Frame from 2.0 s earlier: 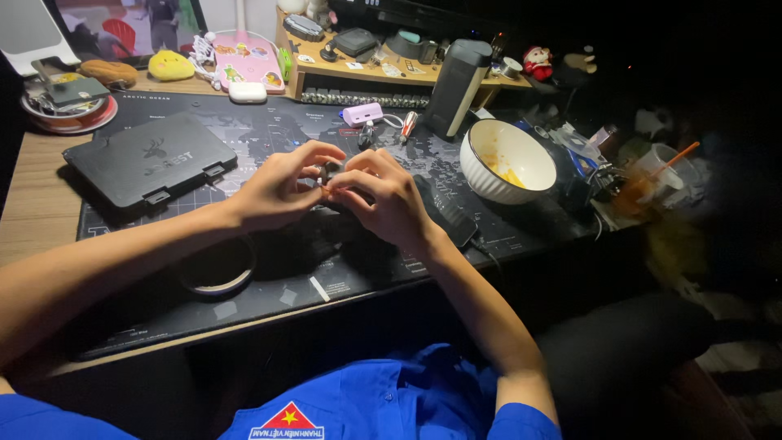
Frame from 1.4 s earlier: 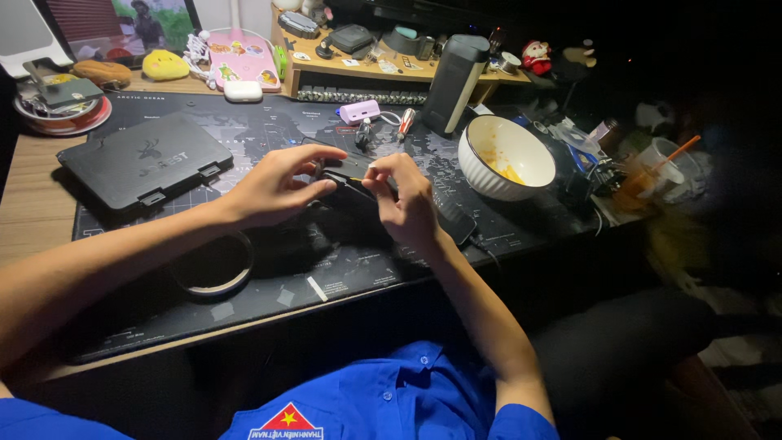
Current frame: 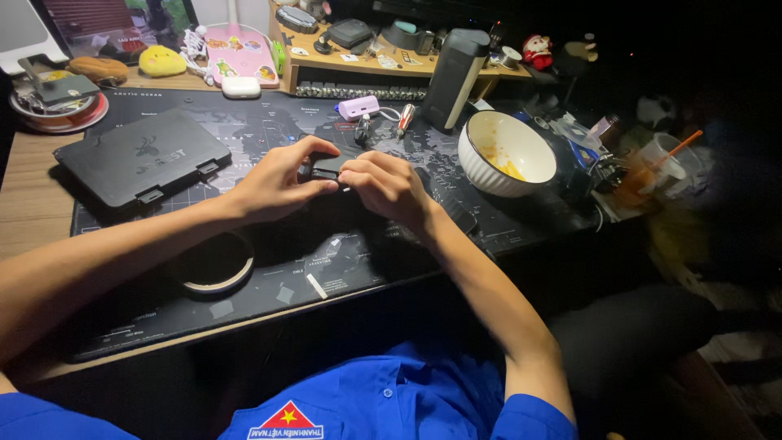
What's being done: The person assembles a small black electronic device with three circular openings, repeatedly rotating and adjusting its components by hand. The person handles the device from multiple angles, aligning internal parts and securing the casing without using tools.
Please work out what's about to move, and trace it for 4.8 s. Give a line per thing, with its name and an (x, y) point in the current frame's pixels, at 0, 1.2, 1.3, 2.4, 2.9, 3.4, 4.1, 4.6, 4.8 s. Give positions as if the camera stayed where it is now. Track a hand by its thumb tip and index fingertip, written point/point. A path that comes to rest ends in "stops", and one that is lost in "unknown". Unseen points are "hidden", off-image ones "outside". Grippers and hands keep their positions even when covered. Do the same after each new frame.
small black speaker device: (341, 175) (334, 173) (334, 172) (332, 170) (339, 163) stops
left hand: (333, 184)/(335, 152) (322, 161)/(323, 148) (321, 160)/(322, 147) (316, 149)/(322, 140) (321, 169)/(326, 137) (308, 132)/(330, 132) (313, 149)/(327, 134) stops
right hand: (347, 177)/(340, 177) (334, 193)/(334, 151) (334, 192)/(332, 147) (336, 188)/(339, 149) (342, 180)/(342, 140) stops

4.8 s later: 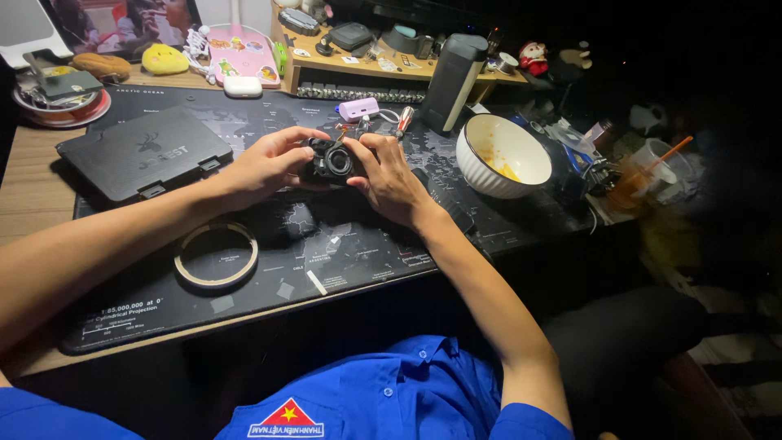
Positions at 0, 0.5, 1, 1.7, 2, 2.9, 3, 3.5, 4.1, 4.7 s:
left hand: (313, 154)/(327, 138) (316, 158)/(332, 135) (303, 147)/(330, 133) (328, 181)/(328, 134) (327, 177)/(327, 134) (314, 148)/(325, 138) (313, 148)/(327, 139) (329, 201)/(330, 140) (329, 189)/(325, 146) (323, 165)/(315, 138)
right hand: (346, 181)/(345, 136) (345, 182)/(345, 137) (345, 181)/(347, 137) (348, 179)/(343, 137) (343, 182)/(339, 137) (338, 183)/(332, 141) stops

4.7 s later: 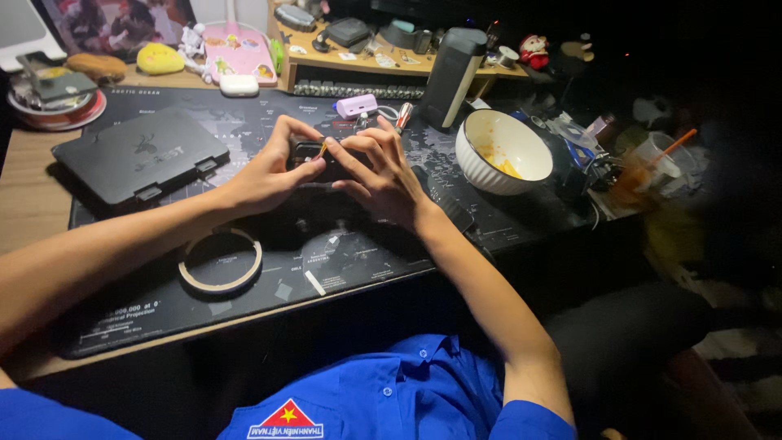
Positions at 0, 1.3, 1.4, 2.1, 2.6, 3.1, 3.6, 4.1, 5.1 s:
small black speaker device: (332, 163) (347, 165) (347, 164) (348, 165) (354, 142) (354, 154) (355, 167) (354, 172) (360, 161)
left hand: (321, 162)/(312, 135) (327, 181)/(337, 144) (327, 179)/(337, 143) (325, 185)/(337, 143) (325, 173)/(333, 129) (325, 176)/(336, 135) (313, 156)/(341, 152) (316, 152)/(341, 160) (332, 195)/(340, 140)
right hand: (331, 184)/(328, 142) (349, 179)/(356, 141) (349, 180)/(355, 142) (349, 181)/(358, 141) (359, 161)/(395, 117) (352, 171)/(375, 110) (358, 157)/(368, 137) (353, 153)/(362, 139) (367, 143)/(373, 131)

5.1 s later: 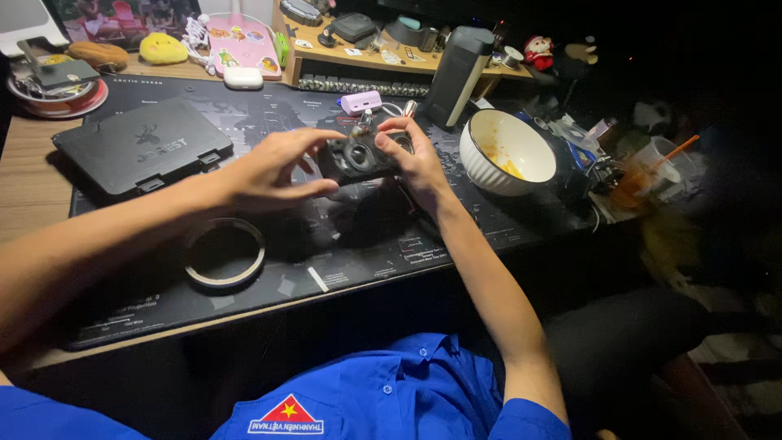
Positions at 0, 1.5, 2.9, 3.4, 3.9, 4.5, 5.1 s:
small black speaker device: (364, 156) (349, 134) (356, 123) (344, 137) (345, 145) (350, 147) (349, 153)
left hand: (335, 190)/(345, 135) (326, 141)/(312, 84) (345, 176)/(333, 137) (330, 181)/(327, 121) (310, 163)/(313, 114) stops
right hand: (372, 138)/(377, 126) (356, 163)/(362, 135) (365, 147)/(370, 115) (349, 166)/(377, 121) (348, 178)/(363, 133) (352, 164)/(366, 131) (358, 169)/(359, 136)

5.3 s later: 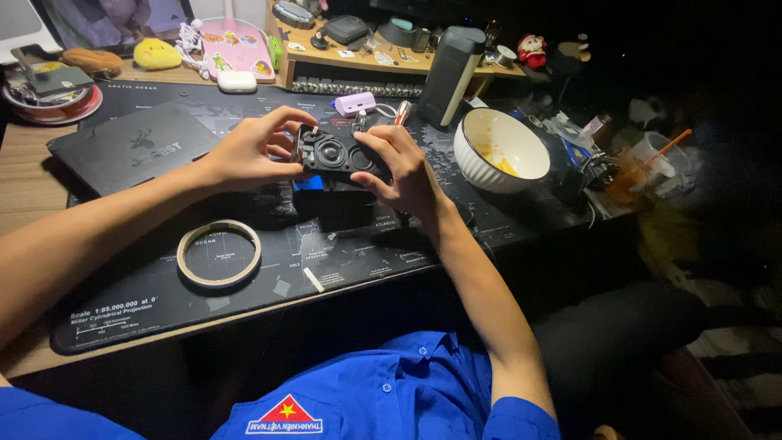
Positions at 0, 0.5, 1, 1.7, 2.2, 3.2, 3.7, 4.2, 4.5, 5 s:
left hand: (303, 173)/(313, 122) (313, 167)/(329, 121) (312, 165)/(318, 131) (309, 168)/(310, 148) (304, 173)/(310, 113) (306, 177)/(317, 129) (311, 178)/(322, 130) (313, 172)/(319, 124) (316, 178)/(318, 127) (310, 159)/(313, 116)
right hand: (352, 178)/(354, 133) (364, 174)/(350, 131) (366, 169)/(353, 134) (372, 165)/(354, 133) (362, 166)/(351, 132) (351, 174)/(348, 137) (348, 177)/(346, 139) (382, 136)/(361, 127) stops

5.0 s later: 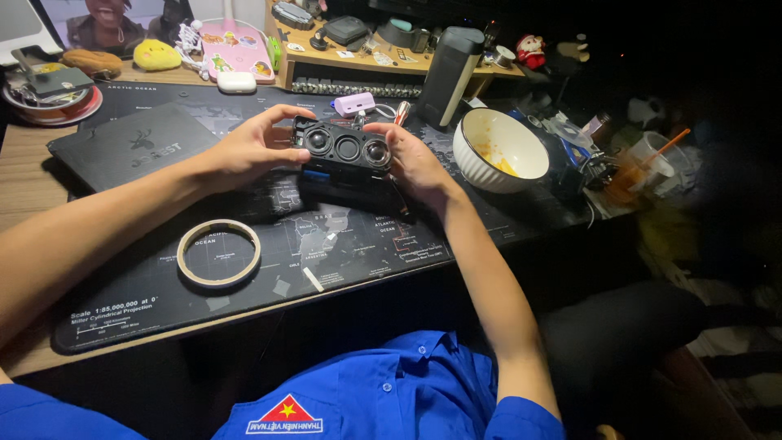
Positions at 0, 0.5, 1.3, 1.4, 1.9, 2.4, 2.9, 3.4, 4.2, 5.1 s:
small black speaker device: (343, 148) (343, 147) (343, 152) (343, 153) (345, 155) (343, 154) (341, 151) (326, 169) (324, 180) (326, 181)
left hand: (309, 158)/(312, 115) (307, 156)/(311, 115) (311, 161)/(313, 112) (312, 163)/(313, 115) (313, 168)/(317, 118) (314, 169)/(320, 115) (310, 169)/(318, 115) (275, 153)/(286, 145) (276, 149)/(282, 149) (283, 139)/(281, 151)
right hand: (388, 134)/(366, 127) (386, 142)/(370, 131) (375, 164)/(364, 125) (385, 154)/(370, 134) (385, 153)/(371, 133) (381, 152)/(370, 122) (373, 169)/(367, 129) (331, 224)/(332, 181) (327, 135)/(323, 127) (332, 165)/(316, 166)

